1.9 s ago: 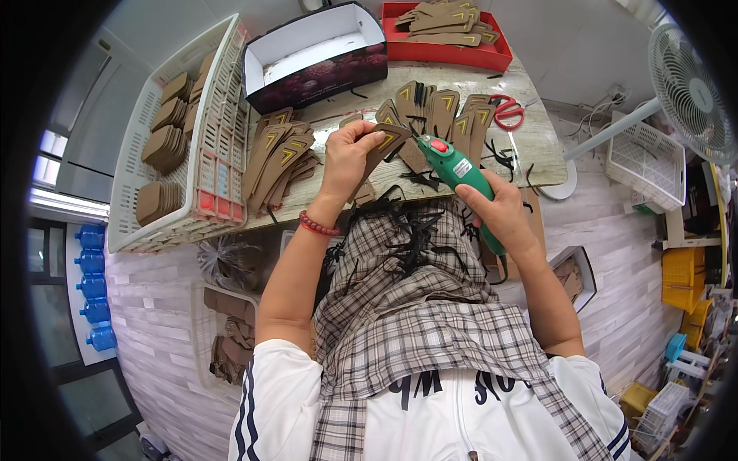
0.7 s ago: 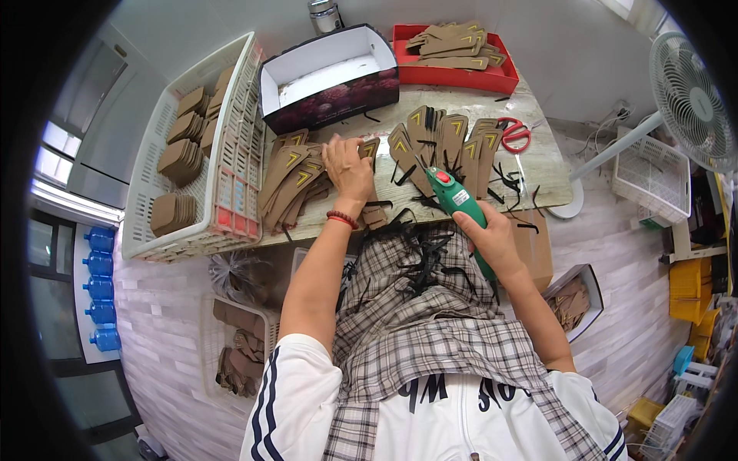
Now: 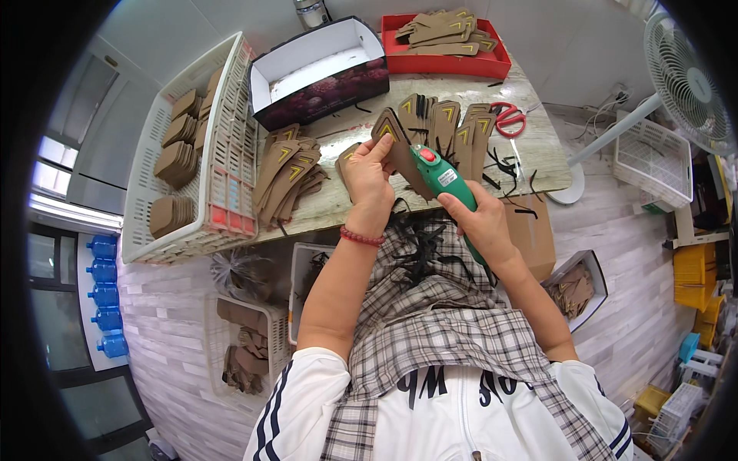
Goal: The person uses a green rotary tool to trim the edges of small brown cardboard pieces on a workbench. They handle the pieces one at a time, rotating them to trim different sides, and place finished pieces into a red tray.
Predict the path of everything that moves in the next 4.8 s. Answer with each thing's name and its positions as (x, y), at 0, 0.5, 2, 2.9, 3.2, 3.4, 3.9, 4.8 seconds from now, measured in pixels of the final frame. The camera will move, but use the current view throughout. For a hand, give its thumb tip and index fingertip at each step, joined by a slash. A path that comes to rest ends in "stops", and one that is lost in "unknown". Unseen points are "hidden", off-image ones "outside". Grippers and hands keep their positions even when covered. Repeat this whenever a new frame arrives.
brown piece with yellow chevron: (405, 158) (423, 179) (279, 176) (279, 176) (279, 176) (279, 176) (279, 176) hidden
brown piece with yellow chevron: (347, 172) (347, 172) (347, 172) (414, 168) (424, 188) (411, 191) (379, 181) (283, 179)
left hand: (385, 136)/(384, 134) (407, 151)/(408, 151) (356, 165)/(347, 149) (396, 146)/(397, 146) (408, 161)/(409, 160) (403, 161)/(404, 161) (385, 150)/(389, 150) (359, 169)/(348, 156)

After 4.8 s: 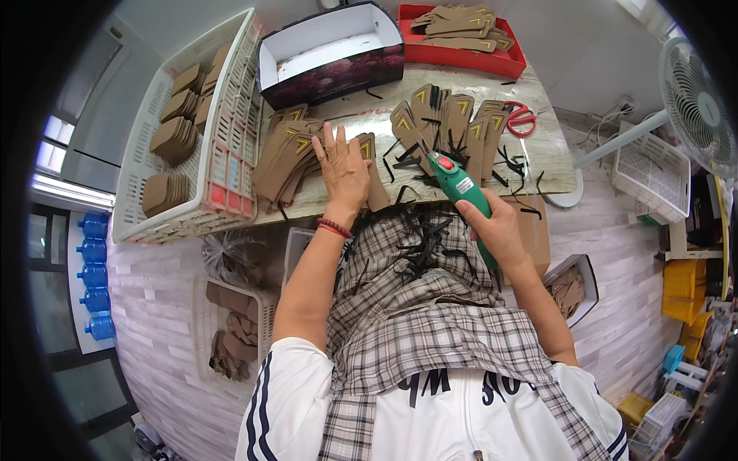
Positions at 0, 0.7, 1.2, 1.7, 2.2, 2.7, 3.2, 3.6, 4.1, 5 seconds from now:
brown piece with yellow chevron: (372, 173) (427, 153) (443, 179) (400, 177) (285, 144) (274, 159) stops
brown piece with yellow chevron: hidden (374, 169) (374, 169) (374, 169) (374, 169) (374, 169) (381, 176) (415, 159) (435, 171) (391, 175)
left hand: (367, 155)/(357, 141) (401, 134)/(399, 132) (421, 149)/(422, 148) (398, 146)/(397, 142) (287, 123)/(288, 126) (322, 147)/(315, 137) (373, 155)/(364, 150) (390, 137)/(390, 134) (416, 149)/(417, 149) (400, 153)/(403, 154)

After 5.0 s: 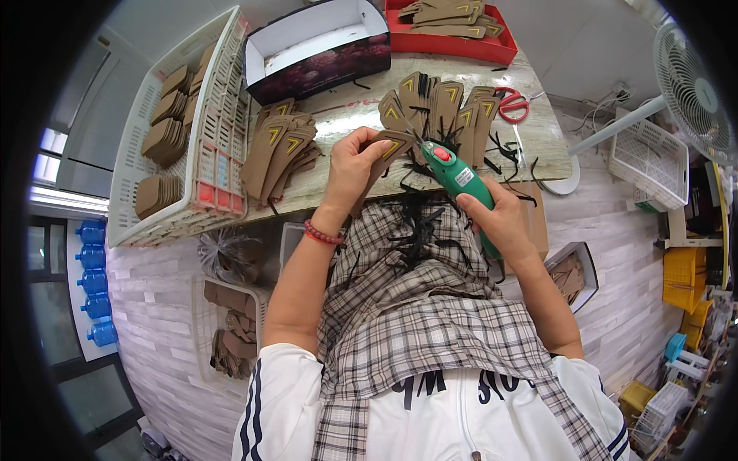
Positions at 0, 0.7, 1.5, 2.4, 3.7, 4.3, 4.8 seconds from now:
green electric trimming tool: (462, 181) (451, 190) (473, 185) (443, 177) (453, 179) (455, 175) (444, 173)
brown piece with yellow chevron: (376, 165) (369, 171) (265, 152) (265, 152) hidden hidden hidden
brown piece with yellow chevron: (395, 120) (395, 120) (404, 130) (399, 146) (294, 158) (267, 156) (267, 156)
brown piece with yellow chevron: hidden hidden hidden (363, 119) (363, 119) (386, 137) (399, 142)
left hand: (387, 143)/(390, 144) (387, 156)/(387, 159) (399, 126)/(382, 112) (381, 129)/(381, 128) (309, 125)/(310, 124) (376, 127)/(361, 118) (382, 122)/(381, 120)
right hand: (458, 199)/(464, 190) (451, 207)/(455, 195) (470, 201)/(473, 196) (439, 195)/(448, 183) (446, 197)/(454, 182) (450, 190)/(457, 185) (440, 189)/(448, 181)

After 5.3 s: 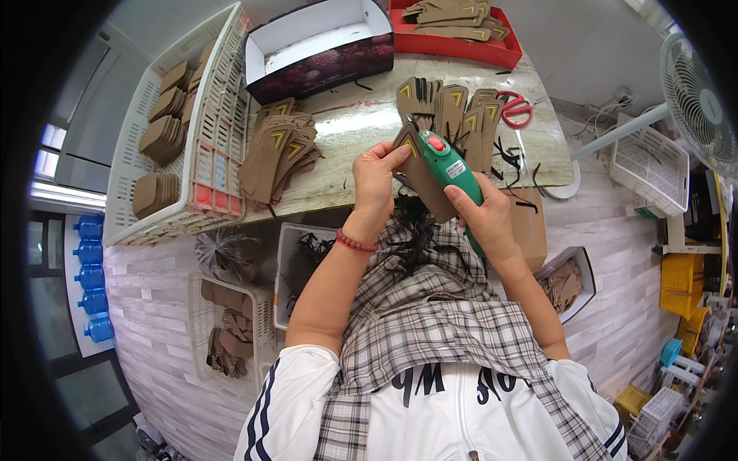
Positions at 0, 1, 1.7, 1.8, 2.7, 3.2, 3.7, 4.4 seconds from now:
green electric trimming tool: (455, 174) (456, 185) (472, 185) (477, 186) (453, 201) (444, 197) (452, 194) (463, 188)
brown piece with yellow chevron: (424, 175) (347, 176) (271, 161) (264, 160) stops
brown piece with yellow chevron: (408, 104) (408, 104) (408, 104) (408, 104) (377, 173) (388, 170) (408, 166) (396, 183)
left hand: (405, 145)/(408, 145) (377, 145)/(374, 147) (307, 117)/(301, 107) (361, 104)/(359, 86) (369, 157)/(351, 142) (366, 150)/(362, 146) (391, 145)/(390, 144) (396, 153)/(397, 150)
right hand: (447, 191)/(455, 183) (453, 206)/(461, 188) (467, 200)/(472, 193) (472, 201)/(476, 195) (448, 215)/(456, 205) (440, 215)/(451, 202) (446, 211)/(453, 201) (455, 206)/(460, 195)

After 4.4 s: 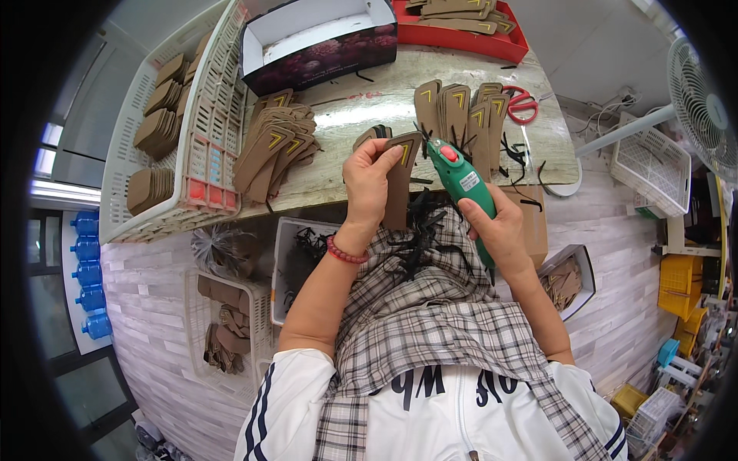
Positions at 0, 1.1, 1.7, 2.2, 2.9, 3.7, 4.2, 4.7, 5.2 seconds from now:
green electric trimming tool: (468, 186) (469, 194) (458, 194) (468, 197) (452, 195) (471, 185) (473, 188) (469, 192) (467, 196)
brown piece with yellow chevron: (399, 180) (366, 168) (370, 180) (263, 159) (263, 159) (263, 159) (263, 159) (263, 159) hidden
brown piece with yellow chevron: (384, 191) (384, 191) (384, 191) (384, 191) (398, 161) (415, 186) (387, 176) (375, 170) (261, 160)
left hand: (398, 147)/(400, 144) (386, 149)/(384, 150) (386, 158)/(385, 162) (349, 145)/(334, 120) (382, 139)/(381, 137) (408, 155)/(411, 154) (391, 143)/(396, 145) (386, 149)/(385, 151) (332, 133)/(323, 108)
right hand: (460, 204)/(465, 193) (467, 215)/(473, 200) (460, 214)/(465, 196) (463, 213)/(468, 205) (447, 212)/(456, 200) (462, 203)/(468, 193) (467, 207)/(472, 196) (463, 213)/(469, 196) (462, 214)/(467, 202)

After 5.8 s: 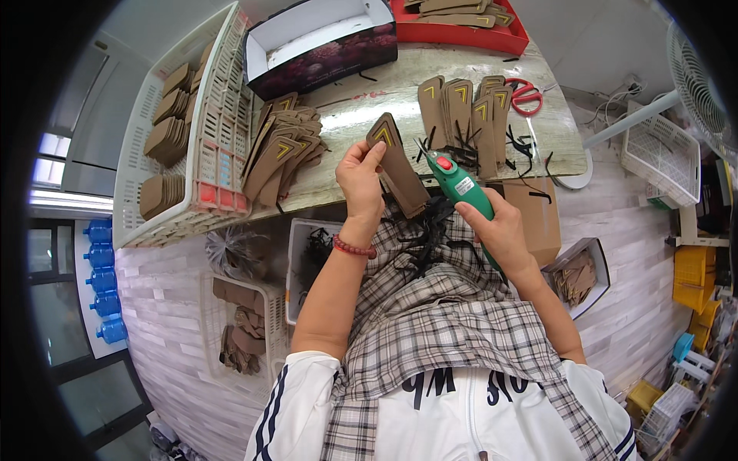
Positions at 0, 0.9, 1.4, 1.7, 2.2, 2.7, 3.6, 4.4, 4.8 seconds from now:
green electric trimming tool: (464, 190) (470, 184) (474, 175) (474, 178) (479, 185) (463, 192) (474, 180) (477, 186) (466, 183)
brown piece with yellow chevron: (398, 163) (422, 153) (433, 180) (343, 161) (270, 165) stops
brown piece with yellow chevron: hidden (381, 147) (381, 147) (381, 147) (381, 147) (404, 158) (437, 184) (384, 162) (377, 167)
left hand: (382, 143)/(381, 138) (406, 135)/(406, 133) (418, 152)/(419, 150) (345, 138)/(348, 132) (375, 149)/(357, 133) (386, 137)/(384, 133) (421, 156)/(422, 157) (395, 142)/(394, 146) (392, 151)/(387, 153)
right hand: (459, 208)/(467, 200) (462, 204)/(473, 190) (465, 193)/(472, 185) (467, 196)/(473, 185) (473, 202)/(479, 194) (458, 208)/(467, 201) (466, 197)/(472, 188) (473, 204)/(478, 195) (464, 202)/(470, 189)

